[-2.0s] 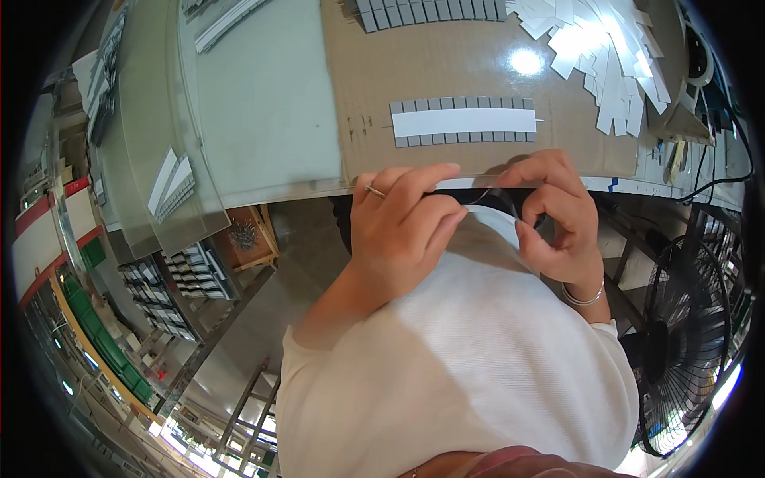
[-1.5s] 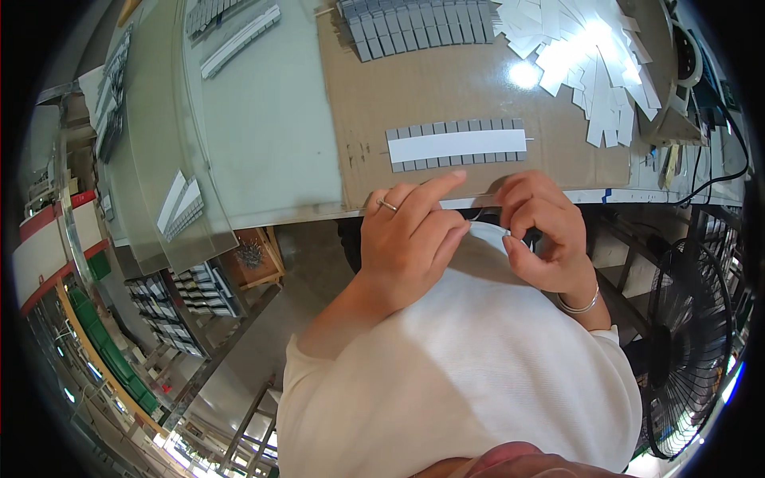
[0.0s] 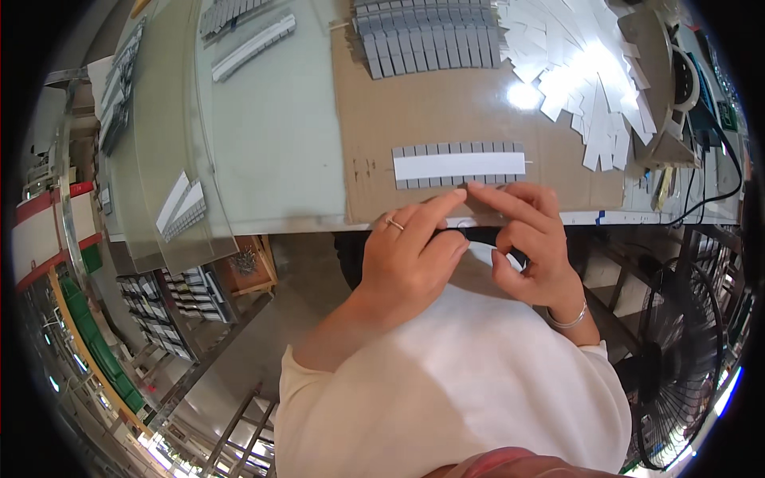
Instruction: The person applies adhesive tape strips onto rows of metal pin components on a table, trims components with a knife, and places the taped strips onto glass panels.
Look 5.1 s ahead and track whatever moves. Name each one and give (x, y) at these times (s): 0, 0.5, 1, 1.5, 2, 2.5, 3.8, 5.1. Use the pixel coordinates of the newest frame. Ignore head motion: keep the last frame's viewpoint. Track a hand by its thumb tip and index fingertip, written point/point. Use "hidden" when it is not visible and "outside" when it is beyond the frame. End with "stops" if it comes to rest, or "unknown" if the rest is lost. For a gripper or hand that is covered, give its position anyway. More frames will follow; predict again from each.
gray segmented strip with white backing: (459, 165) (459, 165) (459, 165) (459, 165) (459, 165) (459, 165) (459, 165) (396, 206)
piece of clear tape: (478, 244) (480, 235) (477, 237) (498, 233) (492, 223) (477, 202) (464, 159) hidden
left hand: (455, 242)/(452, 243) (456, 234)/(453, 232) (453, 236)/(452, 234) (469, 239)/(471, 235) (464, 238)/(464, 238) (405, 205)/(395, 204) (396, 182)/(387, 161) (361, 229)/(367, 215)
right hand: (504, 250)/(516, 250) (503, 246)/(517, 246) (505, 246)/(516, 247) (525, 244)/(538, 244) (516, 242)/(529, 240) (543, 191)/(556, 192) (555, 178)/(563, 158) (480, 249)/(469, 190)

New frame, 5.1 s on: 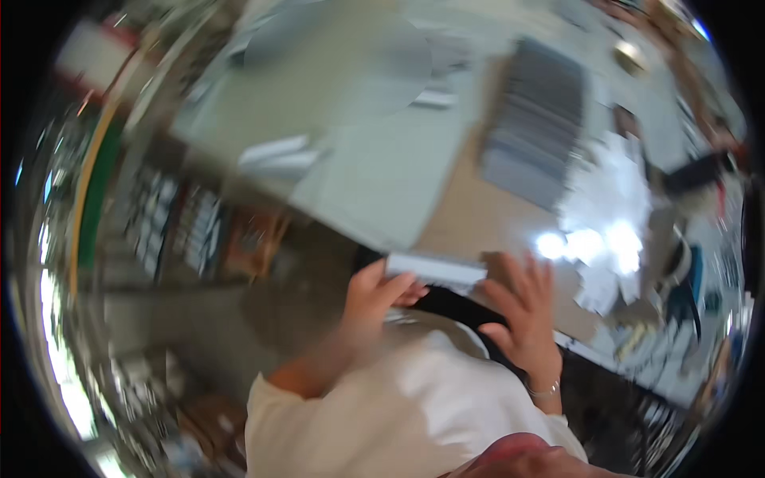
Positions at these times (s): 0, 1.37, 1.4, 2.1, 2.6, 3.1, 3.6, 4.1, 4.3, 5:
gray segmented strip with white backing: (435, 271) (273, 158) stops
left hand: (402, 272)/(408, 266) (328, 224)/(350, 173) (333, 233)/(357, 185) (487, 367)/(513, 367) (473, 297)/(488, 262) (475, 305)/(478, 274) (454, 301)/(469, 281) (450, 269)/(468, 248) (460, 270)/(481, 251) (470, 272)/(492, 255)
right hand: (479, 327)/(489, 285) (373, 221)/(366, 202) (381, 234)/(375, 216) (517, 388)/(520, 384) (555, 346)/(594, 328) (555, 341)/(583, 334) (555, 294)/(571, 264) (499, 268)/(520, 222) (507, 242)/(530, 198) (514, 252)/(535, 207)

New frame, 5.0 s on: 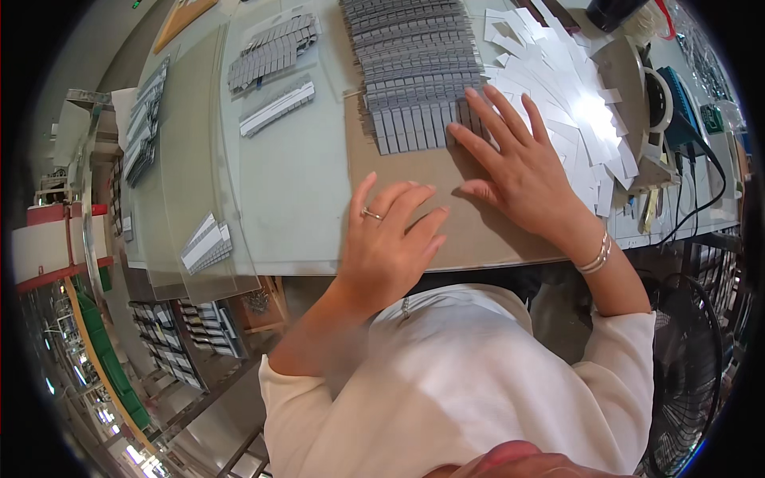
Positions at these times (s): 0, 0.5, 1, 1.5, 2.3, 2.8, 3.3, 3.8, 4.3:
gray segmented component strip: (427, 128) (460, 220) stops
white paper strip: hidden hidden (650, 186) (536, 237) (478, 308) (525, 291) (476, 219) (460, 221) (463, 221)
left hand: (431, 240)/(443, 211) (437, 263)/(448, 217) (413, 262)/(419, 244) (398, 259)/(391, 233) (466, 255)/(481, 241) (445, 264)/(453, 250) (406, 257)/(403, 236) (406, 255)/(411, 240) (397, 255)/(402, 233)
right hand: (465, 193)/(461, 132) (550, 245)/(570, 203) (663, 239)/(671, 225) (586, 254)/(582, 246) (524, 286)/(521, 281) (576, 277)/(571, 266) (539, 208)/(530, 200) (516, 205)/(507, 200) (681, 207)/(673, 187)

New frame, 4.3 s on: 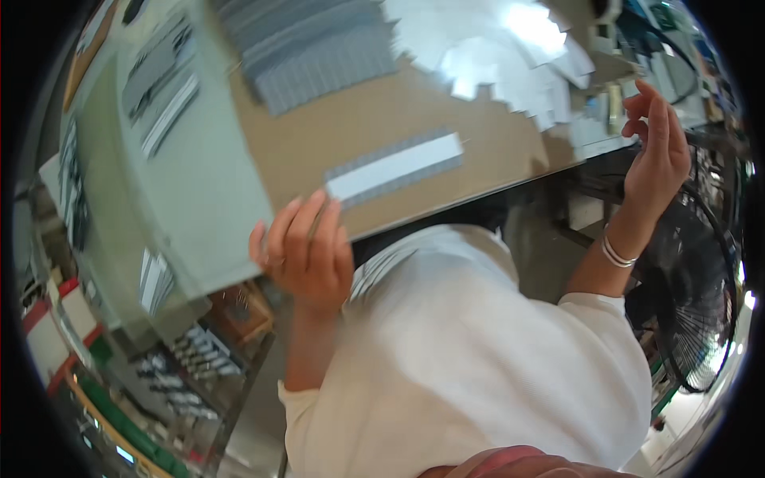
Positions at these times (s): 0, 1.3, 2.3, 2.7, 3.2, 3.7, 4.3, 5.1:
piece of clear tape: hidden (587, 110) (446, 261) (421, 259) (424, 241) (424, 238) (429, 237) (447, 225)
left hand: (330, 230)/(328, 205) (315, 235)/(302, 207) (407, 270)/(413, 256) (390, 283)/(381, 284) (402, 245)/(395, 245) (399, 240)/(393, 244) (386, 269)/(368, 276) (418, 235)/(419, 236)
right hand: (650, 99)/(634, 79) (609, 116)/(603, 127) (475, 272)/(500, 270) (453, 240)/(467, 223) (447, 241)/(455, 235) (454, 245)/(459, 238) (478, 214)/(478, 203) (470, 217)/(475, 214)

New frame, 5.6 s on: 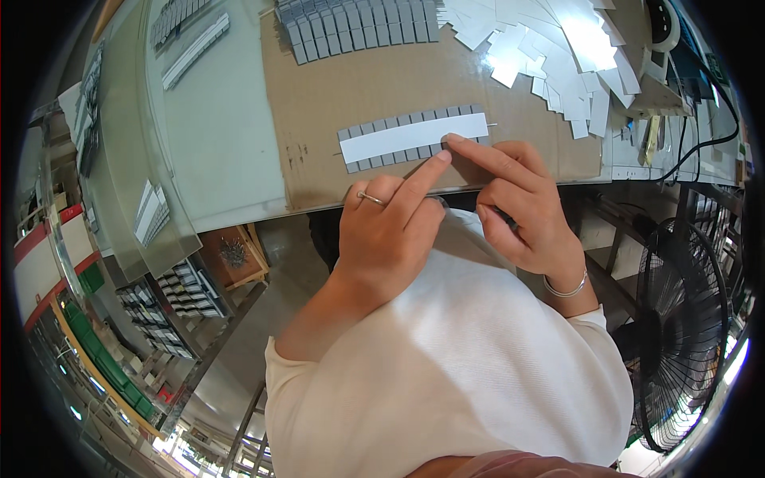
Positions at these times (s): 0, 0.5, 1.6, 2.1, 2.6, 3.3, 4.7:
gray segmented component strip: (414, 136) (414, 136) (414, 136) (414, 136) (414, 136) (414, 136) (185, 212)
white paper strip: (414, 136) (414, 136) (414, 136) (414, 136) (414, 136) (414, 136) (185, 212)
piece of clear tape: (461, 208) (463, 210) (464, 202) (428, 195) (419, 144) (415, 131) hidden
left hand: (429, 210)/(424, 216) (428, 213)/(427, 215) (407, 242)/(391, 241) (366, 205)/(355, 209) (356, 162)/(348, 165) (357, 164)/(344, 161) (174, 240)/(182, 224)
right hand: (488, 208)/(493, 206) (493, 210)/(502, 209) (519, 168)/(527, 160) (493, 188)/(506, 187) (492, 137)/(505, 138) (507, 136)/(520, 138) (445, 199)/(435, 127)

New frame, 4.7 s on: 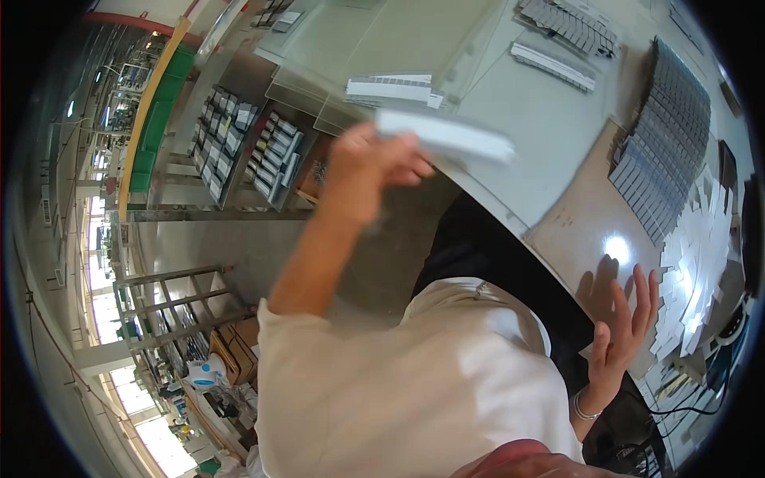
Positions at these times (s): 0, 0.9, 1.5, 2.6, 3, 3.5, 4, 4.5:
gray segmented component strip: (445, 136) (398, 90) stops
gray segmented component strip: (639, 203) (623, 229) (598, 267) stops
white paper strip: (445, 136) (398, 90) stops
white paper strip: hidden hidden (651, 329) (549, 324) (552, 324) (555, 332) (581, 303) (589, 270)
left hand: (416, 140)/(424, 137) (516, 187)/(524, 177) (547, 306)/(584, 285) (560, 278)/(581, 277) (562, 281)/(581, 279) (535, 313)/(544, 308) (543, 262)/(554, 252) (542, 247)/(558, 247)
right hand: (598, 322)/(617, 282) (621, 298)/(656, 271) (609, 361)/(635, 347) (577, 333)/(585, 332) (578, 333)/(585, 333) (585, 354)/(596, 350) (628, 332)/(629, 322) (630, 299)/(627, 290)

